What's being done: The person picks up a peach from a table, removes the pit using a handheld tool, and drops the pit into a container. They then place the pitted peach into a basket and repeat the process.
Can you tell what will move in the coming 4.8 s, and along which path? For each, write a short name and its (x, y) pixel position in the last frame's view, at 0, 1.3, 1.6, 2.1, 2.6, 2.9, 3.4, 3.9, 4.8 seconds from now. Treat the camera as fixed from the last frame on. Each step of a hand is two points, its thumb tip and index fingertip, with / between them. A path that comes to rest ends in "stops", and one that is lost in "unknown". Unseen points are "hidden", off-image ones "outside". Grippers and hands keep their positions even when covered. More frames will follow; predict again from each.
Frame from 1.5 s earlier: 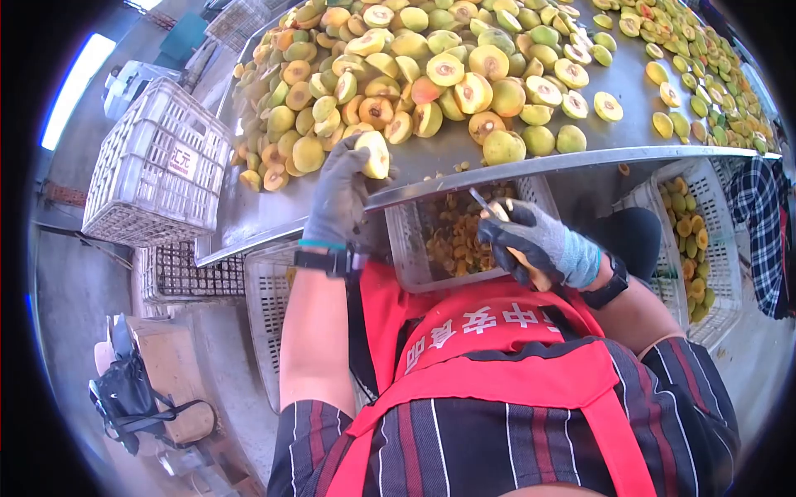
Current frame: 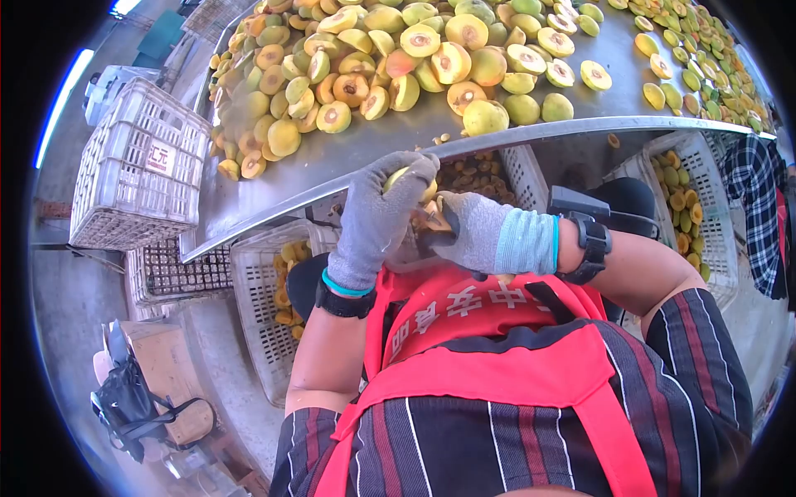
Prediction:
wooden-handled pitting tool: (445, 226) (514, 214) (509, 225) (481, 188) (456, 187) (448, 197) (444, 202) (474, 184) (430, 215)
yellow-green peach half: (410, 185) (271, 279) hidden hidden hidden hidden hidden hidden hidden
yellow-green peach half: (333, 117) (333, 117) (337, 115) (436, 174) (389, 190) (394, 194) (396, 199) (364, 197) (403, 205)
left hand: (422, 166)/(436, 169) (262, 204)/(240, 189) (353, 128)/(336, 105) (434, 203)/(416, 136) (353, 183)/(380, 144) (400, 220)/(389, 150) (374, 196)/(394, 151) (321, 183)/(389, 154) (373, 181)/(406, 174)
right hand: (421, 242)/(415, 226) (494, 212)/(502, 232) (487, 225)/(494, 242) (456, 145)/(438, 172) (444, 216)/(444, 165) (440, 227)/(449, 194) (426, 233)/(438, 204) (448, 200)/(450, 179) (422, 243)/(415, 191)

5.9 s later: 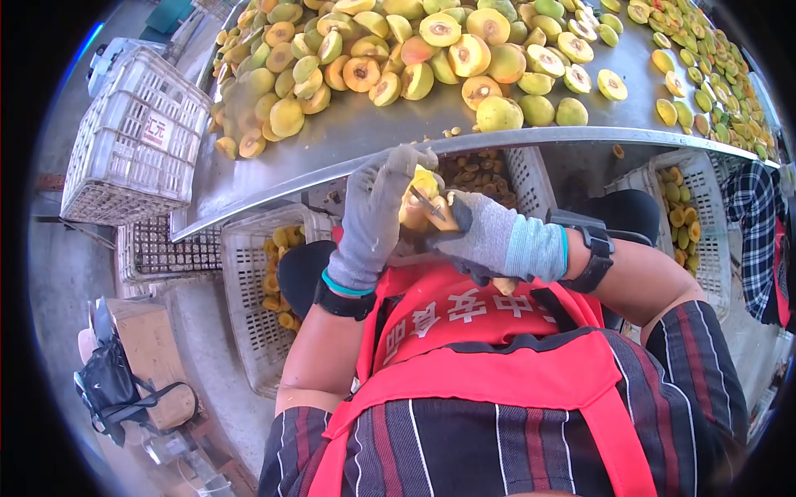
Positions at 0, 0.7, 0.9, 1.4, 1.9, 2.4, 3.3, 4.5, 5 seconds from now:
wooden-handled pitting tool: (445, 221) (451, 223) (456, 227) (474, 238) (457, 236) (499, 231) (474, 187) (482, 235) (531, 216)
yellow-green peach half: (420, 194) (420, 177) (425, 180) (438, 181) (409, 174) hidden hidden hidden hidden
yellow-green peach half: (384, 88) (384, 88) (384, 88) (384, 88) (384, 88) (384, 88) (429, 152) (441, 170) (266, 216)
left hand: (400, 153)/(430, 165) (441, 171)/(449, 167) (446, 177)/(452, 171) (446, 166)/(459, 158) (370, 140)/(408, 132) (313, 149)/(296, 128) (413, 146)/(434, 119) (414, 140)/(460, 151) (248, 195)/(272, 183)
right hand: (427, 247)/(432, 240) (430, 245)/(437, 241) (431, 243)/(436, 232) (442, 246)/(459, 263) (428, 256)/(453, 277) (488, 178)/(479, 240) (451, 171)/(449, 173) (442, 221)/(449, 244) (516, 183)/(506, 222)

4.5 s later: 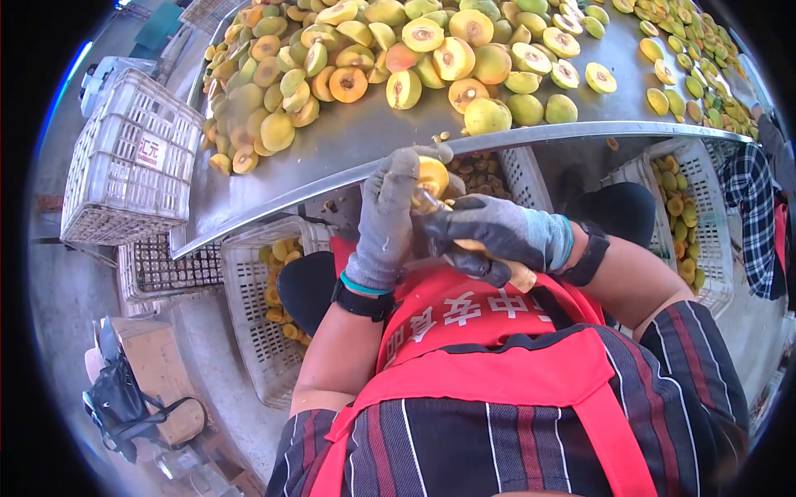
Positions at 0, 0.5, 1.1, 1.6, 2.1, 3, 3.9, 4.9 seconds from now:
wooden-handled pitting tool: (473, 241) (521, 220) (522, 209) (478, 184) (447, 179) (453, 214) (457, 238) (521, 230)
yellow-green peach half: (428, 179) (261, 233) hidden hidden hidden hidden hidden hidden
yellow-green peach half: (403, 89) (403, 89) (408, 87) (423, 155) (412, 175) (417, 177) (428, 178) hidden
yellow-green peach half: (430, 72) (430, 72) (430, 72) (430, 72) (430, 72) (430, 72) (430, 72) (438, 91)
left hand: (398, 151)/(446, 158) (242, 214)/(265, 200) (418, 98)/(400, 91) (417, 167)/(428, 128) (385, 161)/(425, 142) (418, 163)/(432, 152) (402, 162)/(451, 145) (448, 108)/(435, 76)
right hand: (431, 230)/(441, 252) (503, 187)/(496, 228) (509, 184)/(501, 217) (459, 165)/(446, 157) (438, 204)/(454, 178) (436, 243)/(436, 226) (428, 242)/(451, 270) (517, 176)/(501, 244)

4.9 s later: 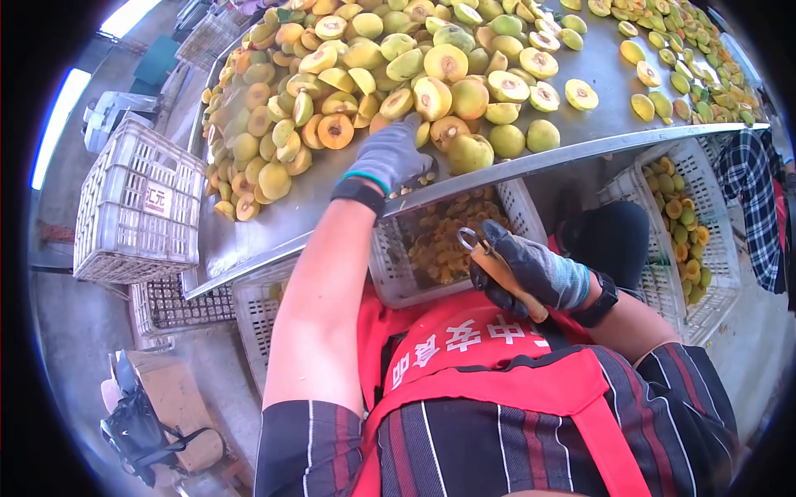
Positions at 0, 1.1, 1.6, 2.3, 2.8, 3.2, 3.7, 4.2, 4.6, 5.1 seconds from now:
wooden-handled pitting tool: (500, 271) (436, 239) (441, 253) (430, 272) (437, 281) (492, 274) (493, 272) (430, 216) (411, 232) (416, 241)
yellow-green peach half: (419, 133) (392, 242) (399, 249) (415, 243) (390, 244) (259, 307) hidden hidden hidden hidden
red-blushed peach half: (382, 123) (382, 123) (382, 123) (382, 123) (382, 123) (382, 123) (400, 145) (363, 212) (372, 236) (364, 242)
left hand: (429, 150)/(415, 118) (364, 246)/(382, 201) (418, 270)/(395, 211) (409, 238)/(431, 229) (354, 233)/(402, 205) (265, 254)/(243, 237) (409, 161)/(382, 131) (311, 206)/(364, 167) (334, 224)/(366, 185) (325, 226)/(367, 190)
right hand: (492, 220)/(483, 284) (428, 267)/(437, 222) (433, 282)/(437, 240) (424, 298)/(432, 282) (421, 288)/(432, 307) (479, 222)/(485, 291) (480, 230)/(477, 285) (418, 242)/(429, 230) (399, 256)/(414, 229) (400, 276)/(396, 238)

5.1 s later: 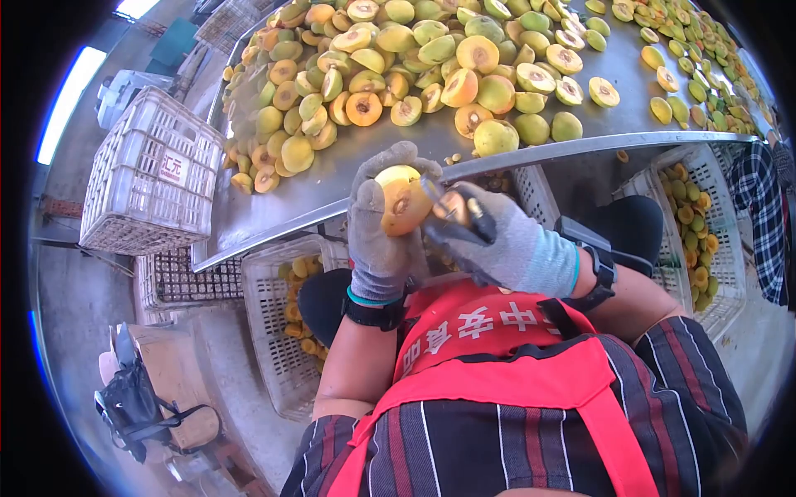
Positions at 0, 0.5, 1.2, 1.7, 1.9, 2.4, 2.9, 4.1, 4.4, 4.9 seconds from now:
wooden-handled pitting tool: (450, 206) (453, 218) (467, 239) (447, 237) (457, 244) (459, 243) (472, 264) (515, 243) (513, 232) (510, 200)
red-blushed peach half: (402, 200) (399, 211) (404, 222) (431, 221) (432, 221) (426, 209) (447, 212) hidden hidden hidden
small yellow-green peach half: (405, 111) (405, 111) (405, 111) (405, 111) (405, 111) (405, 111) (405, 111) (405, 111) (411, 124) (478, 164)
left hand: (363, 182)/(404, 154) (377, 205)/(405, 164) (398, 216)/(412, 180) (413, 200)/(422, 181) (424, 194)/(440, 186) (437, 193)/(431, 175) (440, 193)/(460, 185) (412, 128)/(390, 95) (413, 132)/(409, 114) (453, 178)/(471, 156)
right hand: (432, 240)/(429, 203) (436, 248)/(445, 236) (437, 258)/(452, 270) (432, 260)/(438, 233) (436, 274)/(441, 262) (444, 269)/(438, 264) (440, 277)/(465, 291) (496, 217)/(496, 256) (494, 215)/(497, 245) (495, 152)/(479, 171)

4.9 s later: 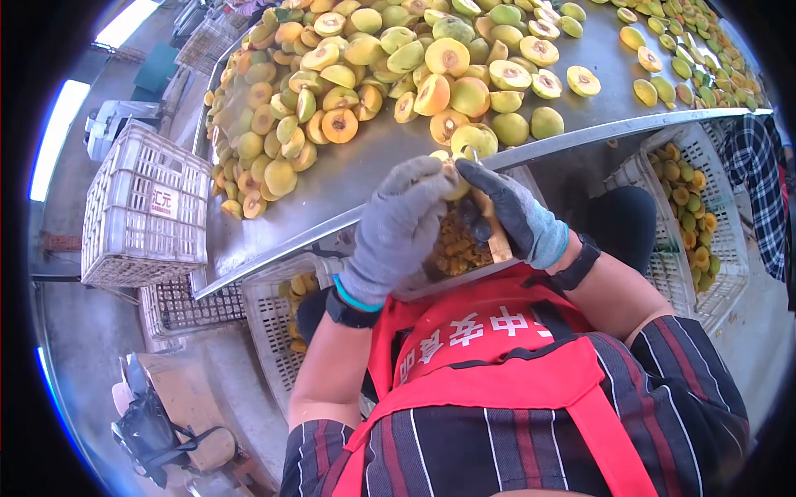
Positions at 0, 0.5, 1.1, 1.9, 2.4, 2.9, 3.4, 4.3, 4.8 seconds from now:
wooden-handled pitting tool: (486, 211) (445, 220) (436, 238) (458, 274) (450, 263) (465, 268) (461, 253) (481, 243) (481, 240)
small yellow-green peach half: (450, 178) (406, 223) (413, 232) (417, 233) (430, 231) (430, 227) (404, 209) hidden hidden
large yellow-green peach half: (474, 142) (474, 142) (474, 142) (474, 142) (474, 142) (474, 142) (474, 142) (474, 142) (380, 177)
left hand: (426, 195)/(441, 171) (368, 209)/(404, 185) (380, 212)/(410, 201) (388, 211)/(437, 205) (408, 204)/(440, 204) (404, 197)/(444, 202) (359, 191)/(403, 178) (447, 156)/(469, 126) (376, 191)/(389, 151)
right hand: (465, 164)/(452, 184) (433, 240)/(441, 205) (432, 258)/(430, 231) (429, 281)/(443, 296) (428, 289)/(446, 291) (453, 298)/(455, 296) (430, 256)/(441, 268) (468, 266)/(477, 264) (469, 260)/(478, 258)

